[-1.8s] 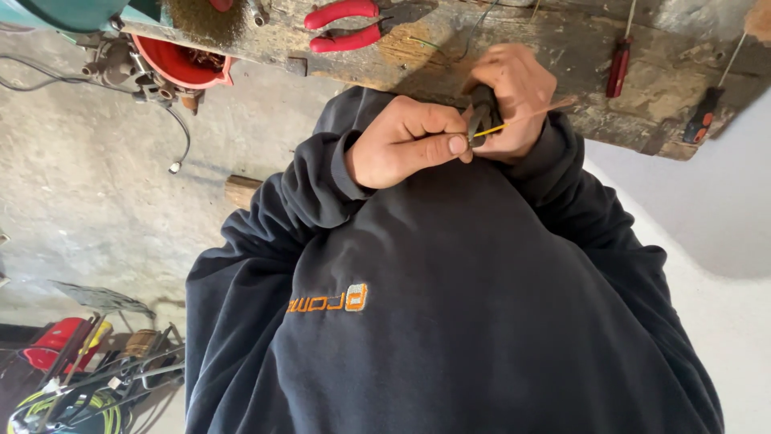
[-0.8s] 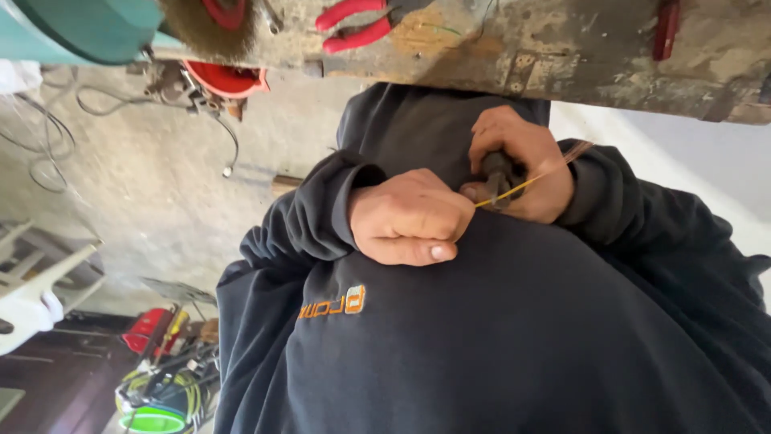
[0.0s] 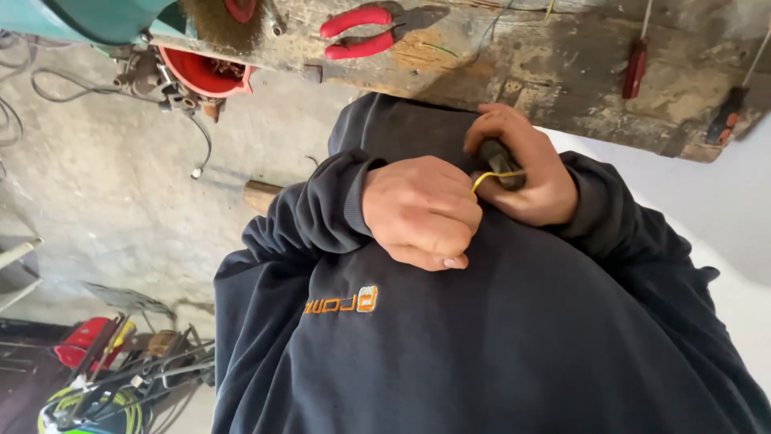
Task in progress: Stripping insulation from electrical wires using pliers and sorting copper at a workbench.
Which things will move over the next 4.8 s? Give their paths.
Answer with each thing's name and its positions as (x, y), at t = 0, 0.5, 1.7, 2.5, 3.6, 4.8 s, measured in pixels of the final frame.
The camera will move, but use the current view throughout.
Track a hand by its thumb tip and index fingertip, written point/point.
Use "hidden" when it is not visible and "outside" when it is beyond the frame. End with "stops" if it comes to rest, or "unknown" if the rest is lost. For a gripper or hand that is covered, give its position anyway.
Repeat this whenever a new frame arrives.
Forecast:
black and red pliers: (502, 163) (488, 157) (485, 169) (497, 170) (473, 145) (469, 145)
yellow-green wire with frayed copper end: (494, 175) (499, 160) (492, 156) (502, 153) (484, 166) (499, 153)
left hand: (463, 267)/(441, 243) (475, 269)/(442, 240) (461, 276)/(427, 232) (466, 239)/(446, 207) (456, 181)/(436, 162) (453, 178)/(441, 186)
right hand: (475, 181)/(474, 144) (476, 173)/(453, 138) (472, 187)/(449, 148) (469, 181)/(462, 151) (464, 157)/(474, 136) (470, 167)/(462, 141)

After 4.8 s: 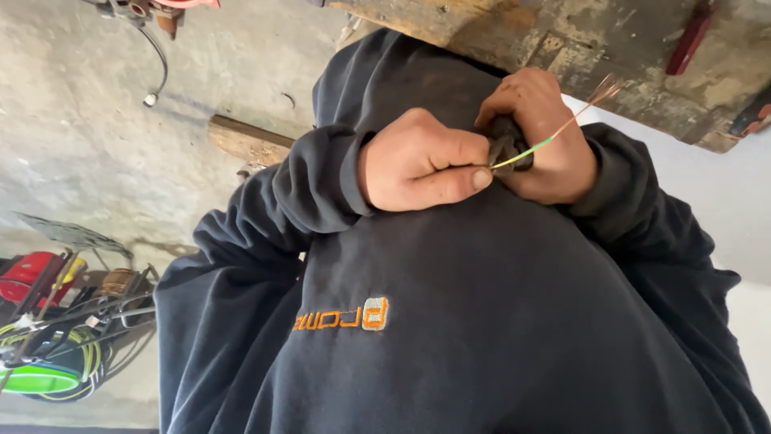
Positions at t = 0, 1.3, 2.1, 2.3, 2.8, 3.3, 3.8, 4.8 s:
black and red pliers: (508, 145) (615, 118) (474, 90) (496, 61) (518, 38) stops
yellow-green wire with frayed copper end: (534, 148) (455, 114) (445, 70) (435, 71) (454, 86) (437, 77) (443, 66) (215, 93)
thin copper strand: hidden hidden hidden hidden hidden (528, 89) (513, 108) hidden
left hand: (483, 183)/(462, 185) (413, 150)/(396, 160) (463, 116)/(454, 90) (460, 112)/(437, 95) (466, 131)/(449, 107) (449, 124)/(433, 100) (448, 120)/(434, 95) (249, 112)/(232, 103)
right hand: (486, 150)/(485, 121) (555, 128)/(592, 113) (476, 120)/(486, 78) (502, 89)/(518, 53) (484, 141)/(494, 93) (562, 70)/(570, 64) (541, 101)/(547, 82) outside

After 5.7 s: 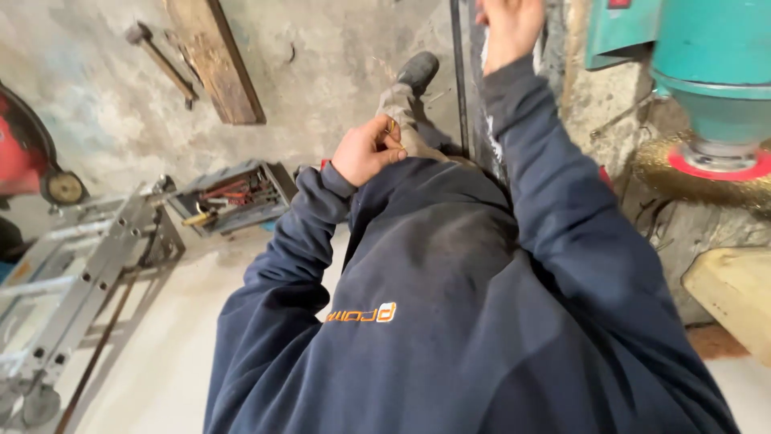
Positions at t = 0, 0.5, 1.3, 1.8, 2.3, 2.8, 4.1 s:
black and red pliers: (558, 284) (558, 284) (512, 224) (512, 236) (527, 246) (529, 248) (542, 243)
yellow-green wire with frayed copper end: (392, 129) (492, 181) (537, 219) (570, 246) (562, 243) (557, 248) (563, 181)
left hand: (402, 152)/(395, 138) (472, 213)/(481, 197) (540, 191)/(543, 177) (557, 259)/(533, 252) (551, 259)/(529, 252) (545, 261)/(523, 251) (563, 205)/(561, 204)

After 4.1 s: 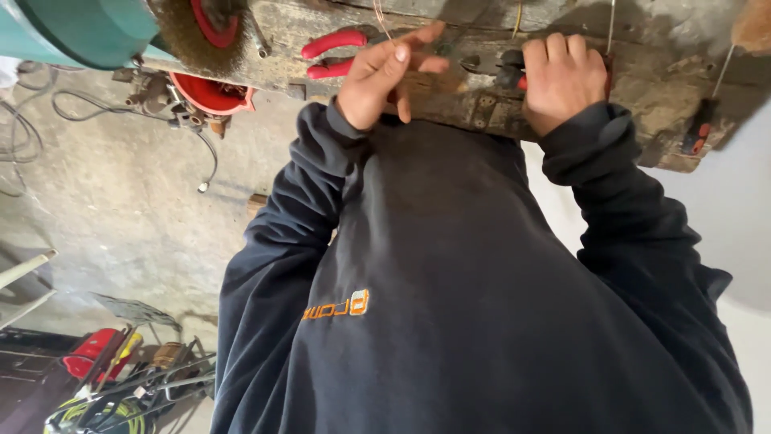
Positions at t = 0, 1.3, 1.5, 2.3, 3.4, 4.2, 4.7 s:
black and red pliers: (512, 72) (401, 178) stops
yellow-green wire with frayed copper end: (385, 30) (396, 96) hidden hidden hidden hidden hidden
dark grey cable piece: outside outside outside outside outside (366, 53) (320, 95)
thin blue wire: hidden hidden hidden hidden hidden (359, 23) (288, 55)
left hand: (404, 48)/(438, 35) (378, 119)/(392, 122) (273, 93)/(286, 92) (319, 132)/(323, 123) (381, 103)/(389, 69) (375, 52)/(363, 47) (357, 64)/(373, 43)
right hand: (540, 76)/(537, 65) (417, 81)/(415, 72) (414, 58)/(413, 50) (455, 105)/(463, 106) (435, 49)/(433, 23) (419, 63)/(428, 45) (420, 74)/(428, 66)

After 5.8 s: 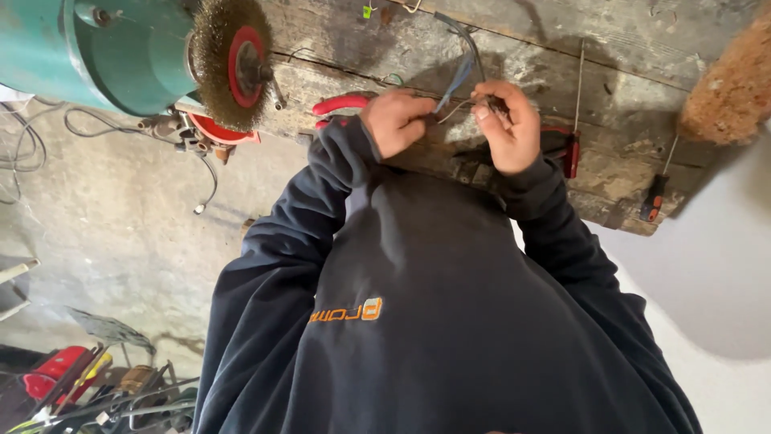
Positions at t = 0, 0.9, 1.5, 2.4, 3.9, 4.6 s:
dark grey cable piece: (477, 63) (581, 101) (450, 120) (464, 105) (464, 98) (458, 120)
thin blue wire: (455, 82) (417, 66) (429, 150) (408, 85) hidden hidden
left hand: (421, 122)/(432, 111) (400, 98)/(413, 100) (418, 136)/(415, 145) (341, 67)/(364, 76) unknown
right hand: (479, 114)/(480, 89) (529, 136)/(554, 93) (438, 146)/(461, 141) (449, 120)/(440, 130) (465, 121)/(454, 124) (465, 114)/(446, 113)

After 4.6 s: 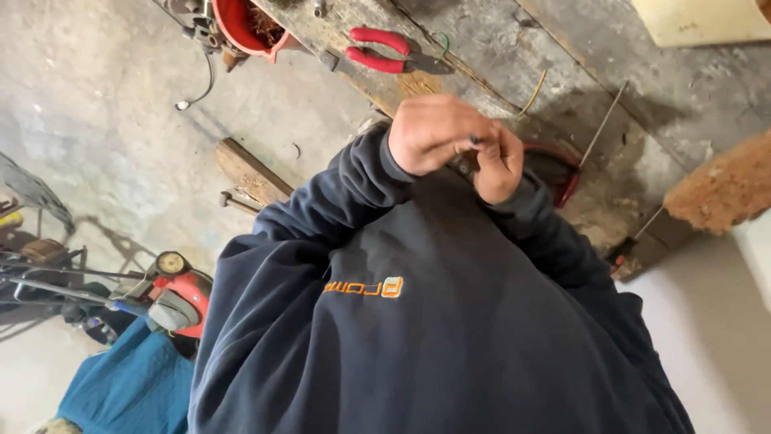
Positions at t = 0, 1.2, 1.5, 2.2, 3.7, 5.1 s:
black and red pliers: (545, 163) (545, 163) (545, 163) hidden (583, 224) (604, 196)
red-handled wire cutters: (385, 51) (385, 51) (385, 51) (385, 51) (557, 232) (581, 212)
left hand: (475, 133)/(485, 122) (237, 13)/(234, 17) outside (331, 146)/(342, 141) (445, 183)/(461, 166) (425, 110)/(435, 102)
right hand: (485, 137)/(466, 127) (389, 177)/(394, 160) (385, 191)/(395, 182) (379, 189)/(390, 179) (550, 218)/(562, 202) (445, 134)/(453, 131)

